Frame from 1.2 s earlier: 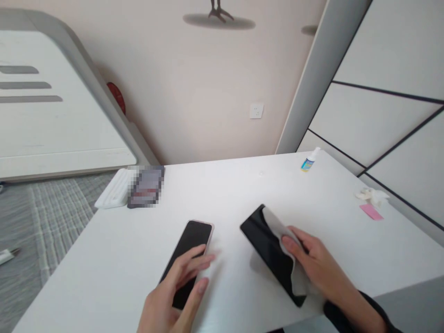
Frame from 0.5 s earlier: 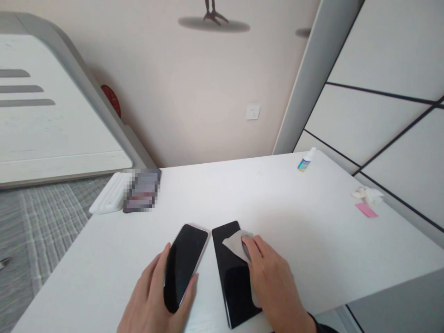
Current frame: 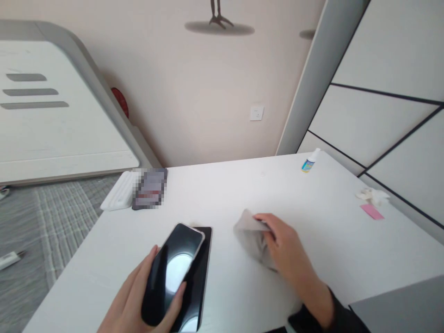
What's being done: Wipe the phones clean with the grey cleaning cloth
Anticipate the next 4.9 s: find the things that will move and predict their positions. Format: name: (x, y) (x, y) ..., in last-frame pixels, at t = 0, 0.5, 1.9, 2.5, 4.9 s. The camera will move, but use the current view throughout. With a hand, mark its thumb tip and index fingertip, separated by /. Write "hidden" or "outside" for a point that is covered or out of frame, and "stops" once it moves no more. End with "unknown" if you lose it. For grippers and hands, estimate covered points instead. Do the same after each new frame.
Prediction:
smaller black phone with rounded corners: (173, 273) (243, 303) (235, 325) (218, 293) hidden
grey cleaning cloth: (255, 240) (286, 223) stops
clear phone case: hidden (246, 304) (235, 331) (222, 293) (226, 205)
left hand: (178, 285)/(160, 251) (233, 328)/(235, 271) outside/(228, 282) (219, 313)/(212, 258) unknown
right hand: (268, 230)/(254, 220) (263, 264)/(245, 270) (261, 297)/(243, 289) (258, 281)/(236, 258) (289, 212)/(295, 207)

